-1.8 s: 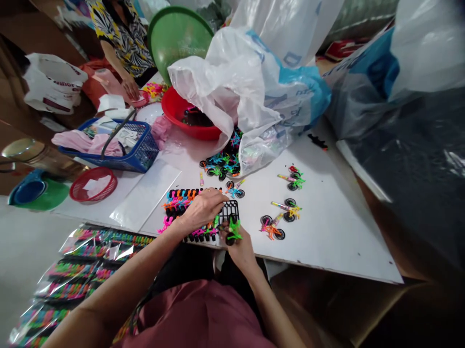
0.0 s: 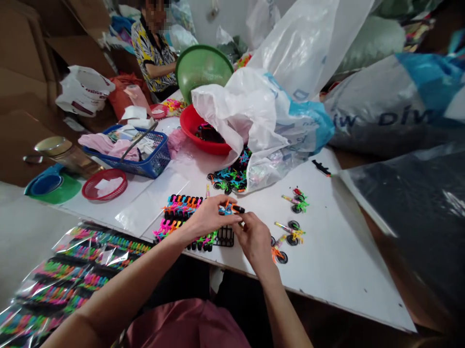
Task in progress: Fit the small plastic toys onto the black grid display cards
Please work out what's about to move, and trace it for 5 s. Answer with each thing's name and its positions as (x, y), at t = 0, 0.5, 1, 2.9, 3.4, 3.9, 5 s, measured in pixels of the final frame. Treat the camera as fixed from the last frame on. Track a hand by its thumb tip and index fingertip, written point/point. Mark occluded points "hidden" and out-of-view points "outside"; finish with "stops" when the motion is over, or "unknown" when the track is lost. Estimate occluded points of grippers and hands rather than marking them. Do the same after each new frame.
blue toy bicycle: (230, 209) (245, 210) (228, 211) (227, 209) hidden hidden hidden
yellow toy bicycle: (294, 233) (294, 233) (294, 233) (224, 234) hidden hidden hidden
orange toy bicycle: (278, 252) (278, 252) (278, 252) (278, 252) (264, 231) (243, 217) hidden
left hand: (239, 216)/(237, 203) (236, 210)/(233, 192) (229, 219)/(231, 212) (220, 250)/(227, 249) unknown
right hand: (234, 222)/(234, 221) (232, 218)/(237, 219) (227, 224)/(222, 218) (229, 248)/(222, 241) (275, 231)/(276, 233) (234, 222)/(231, 218) (270, 209)/(265, 198)

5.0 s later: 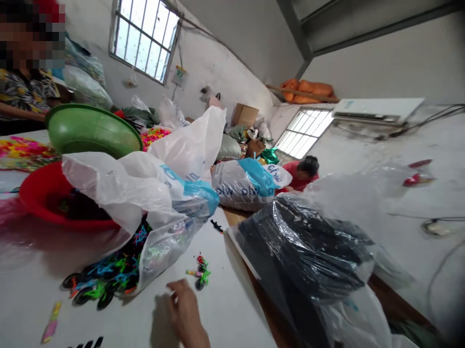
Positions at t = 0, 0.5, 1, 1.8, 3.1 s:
green toy bicycle: (203, 276) (185, 291) (183, 295) outside outside
pink and yellow candy tube: (52, 322) (52, 322) (52, 322) (52, 322) (48, 333)
right hand: (169, 305)/(163, 289) (178, 310)/(170, 310) (183, 309)/(187, 312) outside (46, 334)/(28, 347)

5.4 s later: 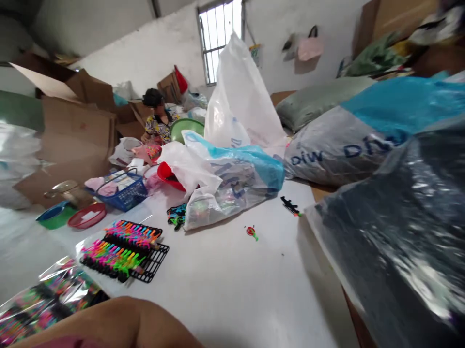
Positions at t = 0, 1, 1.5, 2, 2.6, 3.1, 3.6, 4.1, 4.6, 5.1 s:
bunch of candy tubes: hidden hidden hidden (151, 293) (102, 218) (120, 217) (123, 235) (160, 286) (128, 248) (130, 225)
white and blue plastic sack: (225, 174) (225, 174) (225, 174) (225, 174) (225, 174) (223, 167) (214, 167) (210, 166) (217, 167) (209, 163)

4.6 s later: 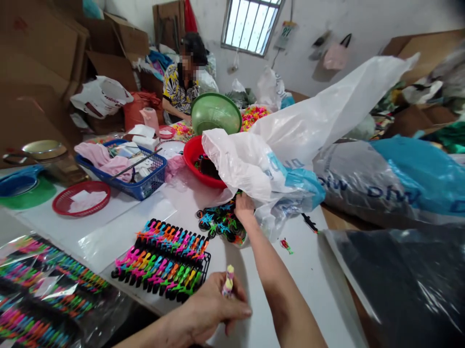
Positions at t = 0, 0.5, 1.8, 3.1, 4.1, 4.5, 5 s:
pink toy bicycle: hidden (250, 219) (262, 280) (262, 303) (275, 290) stops
orange toy bicycle: hidden hidden hidden hidden hidden (242, 226) (219, 272)
bunch of candy tubes: (228, 281) (224, 252) (252, 266) (246, 297) (236, 317) (232, 328) (178, 270)
left hand: (250, 313)/(240, 295) (241, 277)/(237, 266) (268, 276)/(263, 267) (257, 305)/(254, 304) unknown
right hand: (240, 204)/(237, 198) (258, 224)/(254, 213) (279, 292)/(270, 283) (267, 307)/(264, 315) (243, 233)/(239, 236) (247, 235)/(247, 232) (214, 290)/(215, 289)

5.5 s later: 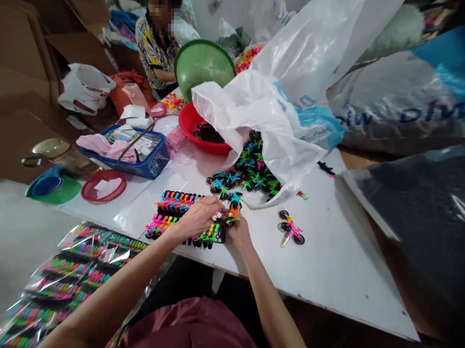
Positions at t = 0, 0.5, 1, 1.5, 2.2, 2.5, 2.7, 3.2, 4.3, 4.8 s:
pink toy bicycle: (293, 231) (293, 231) (293, 231) (259, 225) (235, 236) (235, 244) (229, 253) (226, 255) (228, 259) (227, 254)
orange toy bicycle: (231, 220) (226, 215) (225, 205) (222, 208) stops
bunch of candy tubes: (217, 217) (224, 221) (224, 230) (224, 240) (227, 261) (208, 232) (210, 238) (204, 246) (211, 246) (198, 236)
left hand: (210, 215)/(225, 211) (223, 216)/(233, 211) (223, 216)/(231, 214) (234, 233)/(235, 222) (234, 256)/(232, 243) (226, 245)/(226, 226) (228, 254)/(230, 246) (230, 255)/(227, 252) (232, 254)/(231, 247) unknown

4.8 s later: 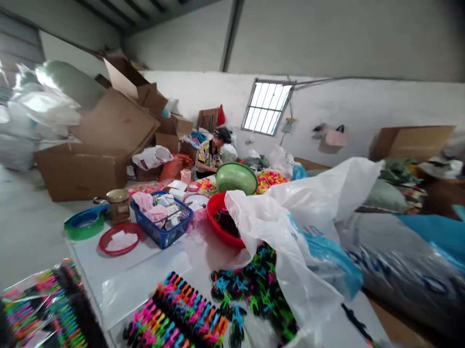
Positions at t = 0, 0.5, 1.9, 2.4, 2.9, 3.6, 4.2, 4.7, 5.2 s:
bunch of candy tubes: outside (188, 340) hidden hidden hidden outside outside outside outside

